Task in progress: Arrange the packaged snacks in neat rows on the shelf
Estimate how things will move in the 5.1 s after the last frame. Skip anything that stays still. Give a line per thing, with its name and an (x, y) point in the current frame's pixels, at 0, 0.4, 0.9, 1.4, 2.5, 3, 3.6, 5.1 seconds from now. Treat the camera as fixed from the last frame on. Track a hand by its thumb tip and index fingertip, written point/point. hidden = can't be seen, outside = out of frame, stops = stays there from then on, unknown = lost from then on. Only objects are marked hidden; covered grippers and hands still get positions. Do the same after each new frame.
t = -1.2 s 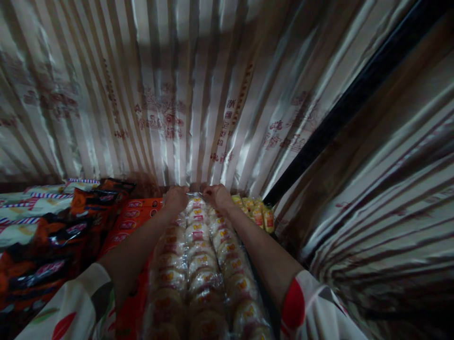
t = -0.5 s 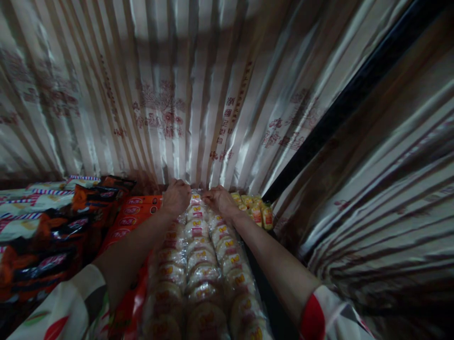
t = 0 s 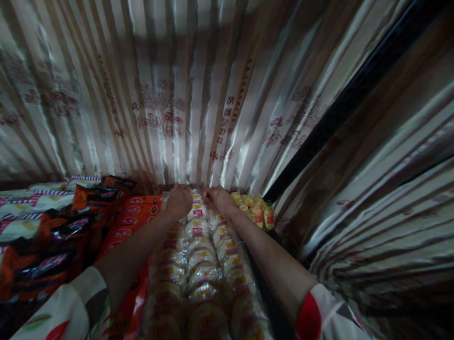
left hand: (190, 196)/(190, 199) (189, 194)/(189, 198) (189, 194)/(189, 198) (189, 194)/(189, 198) (192, 205)/(192, 206) (191, 204)/(191, 207) (191, 203)/(191, 206) (199, 212)/(197, 215)
right hand: (206, 198)/(204, 202) (205, 197)/(203, 199) (199, 212)/(197, 212) (199, 218)/(200, 218) (200, 204)/(199, 205) (201, 229)/(200, 234) (206, 232)/(203, 235) (201, 215)/(201, 215)

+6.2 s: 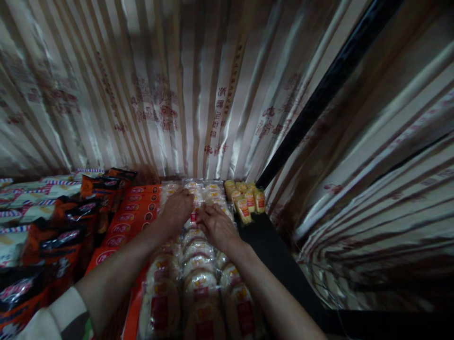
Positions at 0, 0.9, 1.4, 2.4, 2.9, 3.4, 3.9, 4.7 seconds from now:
round rice cracker packet: (196, 237) (196, 237) (196, 233) (196, 229) (197, 229) (198, 228) (199, 228) (197, 223)
left hand: (190, 204)/(190, 206) (192, 213)/(191, 216) (192, 219)/(191, 221) (191, 212)/(190, 214) (196, 231)/(191, 233) (193, 232)/(190, 232) (194, 231)/(193, 229) (187, 226)/(194, 222)
right hand: (198, 223)/(198, 222) (200, 218)/(198, 222) (202, 216)/(200, 219) (207, 213)/(204, 215) (206, 213)/(204, 214) (206, 213)/(203, 215) (206, 213)/(203, 213) (206, 224)/(204, 228)

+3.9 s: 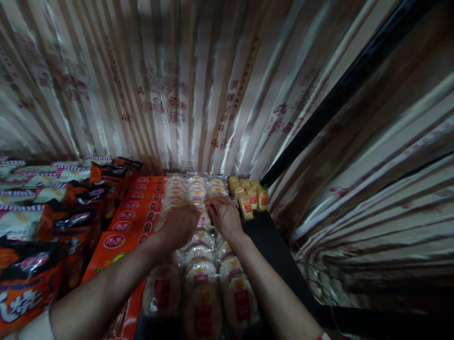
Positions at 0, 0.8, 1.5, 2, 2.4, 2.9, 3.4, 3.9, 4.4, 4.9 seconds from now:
round rice cracker packet: (199, 254) (199, 254) (199, 254) (199, 254) (199, 254) (199, 254) (199, 248) (200, 247) (198, 244) (198, 239)
round rice cracker packet: (199, 239) (201, 235) (201, 232) (202, 233) (201, 232) (200, 234) (199, 227) hidden hidden hidden
left hand: (197, 223)/(196, 221) (190, 218)/(197, 214) (193, 218)/(197, 215) (201, 240)/(198, 231) (197, 234)/(199, 230) (194, 233)/(197, 233) (192, 229)/(194, 233) (189, 228)/(196, 228) stops
right hand: (210, 206)/(207, 207) (209, 217)/(207, 221) (208, 216)/(207, 219) (208, 215)/(207, 218) (208, 227)/(204, 229) (206, 235)/(206, 242) (204, 229)/(205, 232) (207, 233)/(205, 234) (200, 254)/(202, 253) (205, 242)/(205, 247)

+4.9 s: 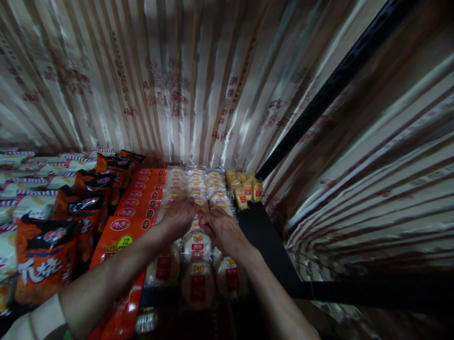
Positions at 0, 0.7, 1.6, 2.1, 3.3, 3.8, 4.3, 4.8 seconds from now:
left hand: (189, 213)/(193, 214) (189, 237)/(199, 236) (189, 238)/(196, 236) (190, 238)/(197, 238) (184, 262)/(192, 255) (183, 254)/(189, 250) (187, 282)/(197, 268) (181, 303)/(202, 282)
right hand: (203, 225)/(202, 230) (202, 225)/(201, 227) (199, 263)/(198, 262) (206, 250)/(205, 248) (208, 243)/(207, 243) (206, 241)/(205, 243) (207, 261)/(208, 259) (205, 264)/(209, 260)

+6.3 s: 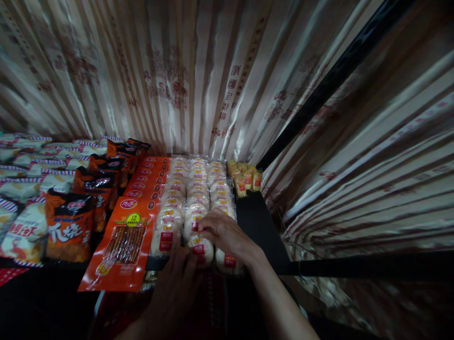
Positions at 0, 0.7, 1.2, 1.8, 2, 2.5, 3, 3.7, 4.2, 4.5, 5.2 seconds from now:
round rice cracker packet: (199, 251) (199, 242) stops
left hand: (195, 270)/(198, 257) (189, 259)/(199, 245) (192, 254)/(200, 240) (195, 251)/(202, 239) (204, 238)/(211, 229) (213, 180)/(216, 184) (209, 160)/(212, 160) (211, 159)/(215, 160) (212, 163)/(212, 166) stops
right hand: (199, 234)/(200, 235) (205, 219)/(200, 217) (203, 217)/(199, 215) (223, 199)/(217, 195) (229, 192)/(223, 189) (230, 173)/(223, 172) (227, 160)/(223, 163) (226, 159)/(221, 158) (224, 165)/(221, 165) (225, 163)/(223, 165) (226, 171)/(224, 173)

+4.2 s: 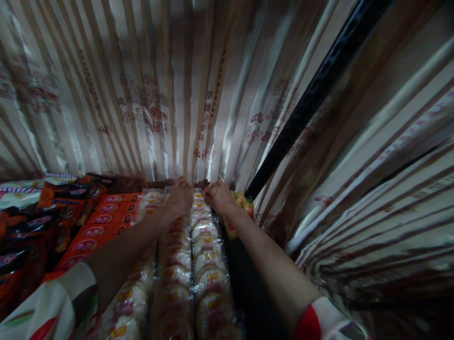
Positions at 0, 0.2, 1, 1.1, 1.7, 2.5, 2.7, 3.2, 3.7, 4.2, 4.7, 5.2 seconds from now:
left hand: (191, 197)/(192, 199) (190, 195)/(192, 199) (190, 193)/(192, 197) (191, 193)/(192, 197) (192, 203)/(192, 209) (190, 202)/(192, 204) (191, 201)/(193, 203) (191, 202)/(192, 206) (192, 203)/(193, 206) (191, 211)/(192, 215) stops
right hand: (205, 197)/(203, 197) (207, 195)/(205, 196) (208, 206)/(207, 208) (209, 206)/(207, 208) (210, 205)/(209, 209) (209, 202)/(206, 203) (212, 203)/(210, 202) (214, 216)/(212, 214) (211, 211)/(209, 213) (212, 212)/(209, 214) (218, 219)/(215, 213) (218, 229)/(217, 230)

